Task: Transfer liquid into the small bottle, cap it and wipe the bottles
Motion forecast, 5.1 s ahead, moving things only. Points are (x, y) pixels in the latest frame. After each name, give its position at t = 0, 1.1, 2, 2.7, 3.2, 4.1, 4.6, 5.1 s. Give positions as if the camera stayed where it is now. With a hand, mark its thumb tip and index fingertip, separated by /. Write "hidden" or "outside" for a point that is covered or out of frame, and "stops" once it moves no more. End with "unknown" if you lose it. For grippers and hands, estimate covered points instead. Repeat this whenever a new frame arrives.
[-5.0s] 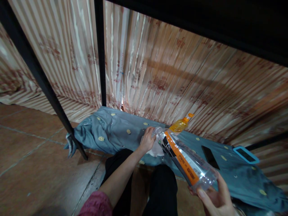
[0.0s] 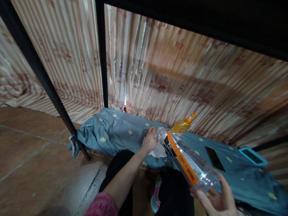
right hand: (196, 190)/(216, 171) (201, 181)/(217, 166) (202, 178)/(217, 163) (202, 176)/(216, 163) (203, 174)/(216, 161) (203, 179)/(213, 163) (206, 178)/(217, 161) (206, 177)/(218, 160)

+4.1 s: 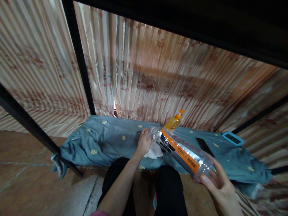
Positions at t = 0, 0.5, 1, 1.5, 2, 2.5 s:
right hand: (199, 174)/(205, 155) (201, 172)/(208, 153) (201, 171)/(209, 152) (201, 168)/(208, 151) (201, 168)/(208, 151) (200, 175)/(207, 155)

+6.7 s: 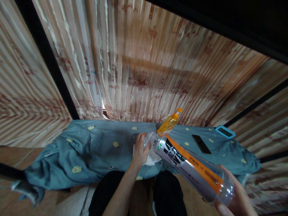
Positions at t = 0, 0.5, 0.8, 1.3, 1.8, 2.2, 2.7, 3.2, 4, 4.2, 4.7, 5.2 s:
large clear plastic bottle with orange and silver label: hidden hidden hidden (189, 166) (189, 165) (190, 165) (189, 163) (189, 163) (189, 161) (189, 161) (188, 161) (187, 160)

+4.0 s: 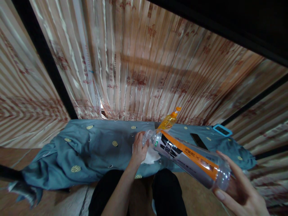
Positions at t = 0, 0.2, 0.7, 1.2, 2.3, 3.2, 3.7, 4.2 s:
right hand: (213, 184)/(218, 155) (212, 184)/(217, 154) (212, 180)/(218, 153) (211, 182)/(218, 153) (210, 177)/(216, 152) (210, 181)/(217, 152) stops

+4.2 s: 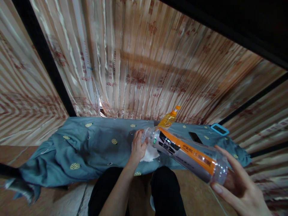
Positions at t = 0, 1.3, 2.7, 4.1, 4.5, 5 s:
large clear plastic bottle with orange and silver label: (186, 154) (186, 154) (184, 153) (171, 161) (168, 161) (164, 165)
right hand: (209, 177)/(216, 148) (207, 178)/(215, 147) (208, 178)/(214, 147) (190, 187)/(182, 172) (188, 182)/(172, 176) (184, 187)/(168, 179)

